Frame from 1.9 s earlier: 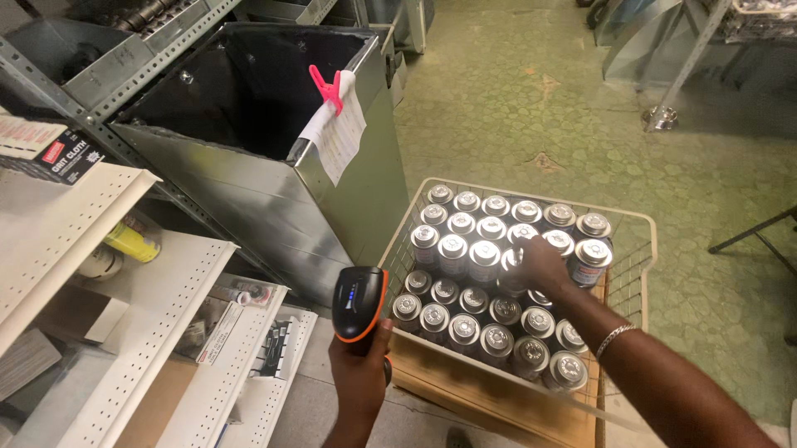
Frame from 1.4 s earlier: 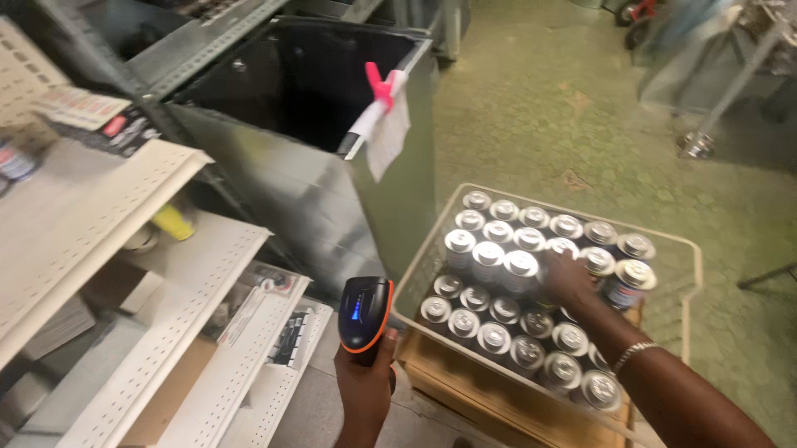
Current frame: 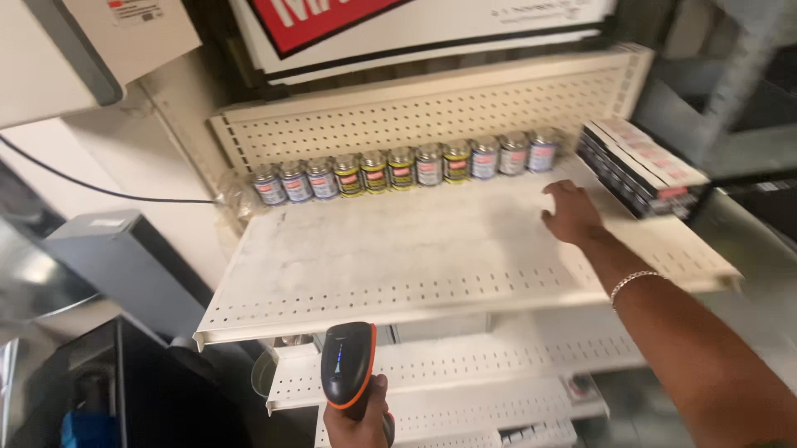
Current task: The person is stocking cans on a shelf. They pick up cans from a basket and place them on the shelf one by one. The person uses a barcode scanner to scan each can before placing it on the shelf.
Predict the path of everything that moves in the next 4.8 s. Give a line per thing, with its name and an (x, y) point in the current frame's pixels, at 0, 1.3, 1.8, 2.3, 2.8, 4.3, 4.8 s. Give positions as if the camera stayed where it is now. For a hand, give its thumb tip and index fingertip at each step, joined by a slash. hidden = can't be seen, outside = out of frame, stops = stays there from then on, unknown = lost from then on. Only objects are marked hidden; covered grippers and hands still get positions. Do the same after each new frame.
black and orange barcode scanner: (349, 365) (398, 336) outside outside outside outside outside
small metal can with blue label: (542, 152) (564, 195) (569, 365) outside outside hidden hidden
left hand: (379, 377)/(379, 392) (424, 351)/(412, 350) outside outside outside outside outside
right hand: (544, 210)/(542, 192) (542, 182)/(575, 176) (538, 340)/(580, 325) (583, 444)/(626, 421) outside unknown

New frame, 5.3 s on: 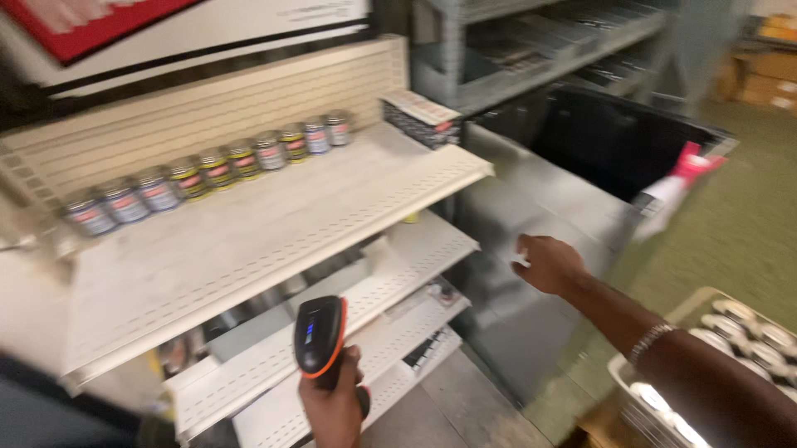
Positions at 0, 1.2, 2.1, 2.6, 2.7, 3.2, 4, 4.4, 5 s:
black and orange barcode scanner: (320, 337) (186, 323) (281, 322) (455, 353) (466, 353) (516, 326) (726, 358) (704, 353) (630, 350)
small metal can with grey label: (337, 127) (337, 133) (406, 198) (469, 279) (479, 284) (604, 287) outside outside outside
left hand: (354, 351)/(354, 353) (224, 315)/(225, 324) (307, 329)/(294, 327) (429, 377)/(425, 363) (439, 379)/(437, 361) (541, 354)/(524, 345) (756, 398)/(744, 407) (735, 391)/(729, 395) (659, 383)/(645, 390)
right hand: (515, 264)/(521, 252) (335, 133)/(329, 115) (386, 184)/(419, 183) (440, 267)/(463, 250) (448, 273)/(468, 247) (580, 281)/(597, 261) outside outside outside

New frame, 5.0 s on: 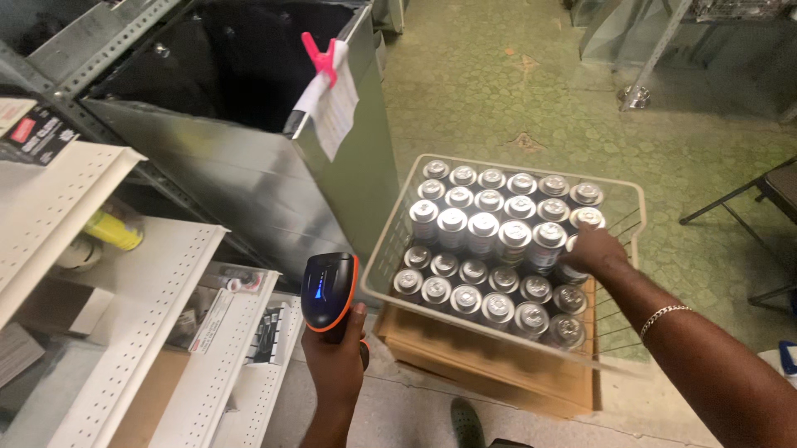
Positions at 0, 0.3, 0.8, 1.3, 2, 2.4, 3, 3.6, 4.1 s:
black and orange barcode scanner: (329, 294) (249, 328) outside outside outside outside (149, 428) (204, 382) (297, 311)
small metal can with grey label: (577, 258) (578, 239) stops
small metal can with blue label: outside outside outside outside outside outside (113, 342) (274, 258) (423, 229)
left hand: (362, 307)/(355, 320) (282, 339)/(283, 347) outside outside outside outside outside (236, 398)/(221, 381) (325, 324)/(318, 323)
right hand: (558, 261)/(579, 228) (543, 241)/(568, 219) (196, 240)/(181, 222) outside outside outside (71, 365)/(86, 318) (261, 271)/(264, 222) (419, 234)/(423, 218)

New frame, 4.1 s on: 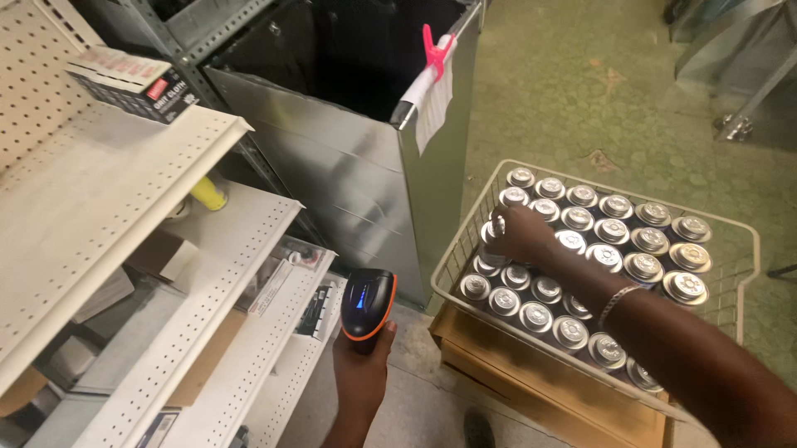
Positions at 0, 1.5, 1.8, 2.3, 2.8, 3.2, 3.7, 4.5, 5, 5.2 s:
black and orange barcode scanner: (367, 305) (78, 445) outside outside outside outside (184, 381) (268, 355) (395, 281) (425, 270)
small metal can with yellow and black label: outside outside outside outside outside outside (116, 298) (317, 264) (514, 230) (534, 243)
left hand: (393, 324)/(385, 321) (133, 435)/(142, 442) outside outside outside (10, 440)/(1, 447) (164, 432)/(153, 425) (290, 379)/(278, 373) (420, 297)/(415, 303) (448, 289)/(442, 284)
right hand: (491, 247)/(497, 232) (303, 227)/(300, 199) (87, 240)/(65, 214) outside outside outside (93, 299)/(121, 260) (307, 261)/(322, 231) (507, 237)/(515, 216) (525, 254)/(533, 238)

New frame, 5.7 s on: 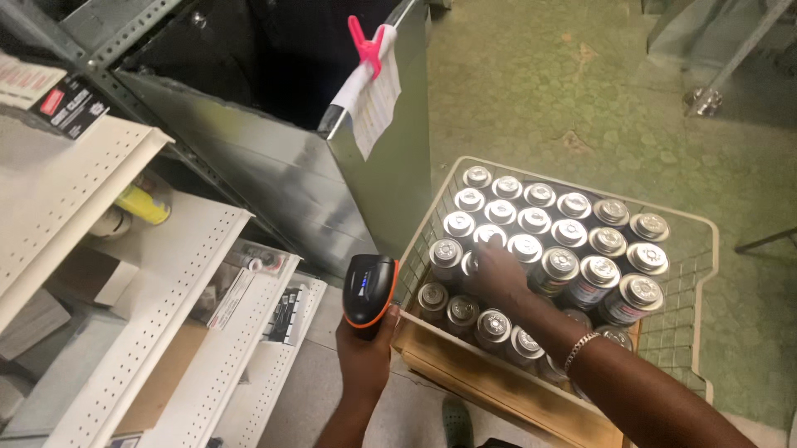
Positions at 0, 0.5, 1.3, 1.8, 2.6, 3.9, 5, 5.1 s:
black and orange barcode scanner: (369, 291) (153, 399) outside outside outside outside (384, 408) (372, 417)
small metal can with grey label: outside outside outside outside outside (124, 413) (514, 278) (509, 279)
left hand: (397, 308)/(391, 302) (193, 401)/(187, 422) outside outside outside outside (418, 428)/(403, 412) (406, 434)/(390, 415)
right hand: (474, 274)/(474, 261) (355, 252)/(354, 222) outside outside outside (109, 431)/(116, 365) (507, 286)/(512, 269) (506, 285)/(510, 266)

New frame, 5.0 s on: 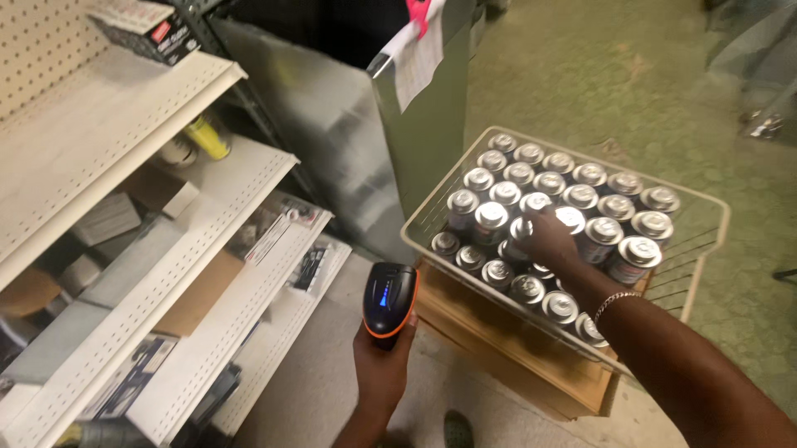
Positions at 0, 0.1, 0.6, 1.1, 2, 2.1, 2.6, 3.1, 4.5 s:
black and orange barcode scanner: (389, 300) (378, 303) (333, 296) (99, 321) (5, 328) outside outside (28, 277) (349, 267)
small metal can with yellow and black label: outside outside outside outside outside outside outside (37, 166) (359, 197)
left hand: (414, 318)/(403, 307) (403, 319)/(392, 306) (356, 310)/(348, 301) (138, 323)/(134, 320) (40, 315)/(27, 320) (19, 310)/(6, 315) (3, 299)/outside (57, 287)/(52, 288) (329, 300)/(323, 285)
right hand: (516, 244)/(523, 230) (515, 243)/(521, 227) (502, 226)/(514, 198) (281, 183)/(277, 174) outside outside outside outside/(26, 149) (334, 190)/(361, 168)

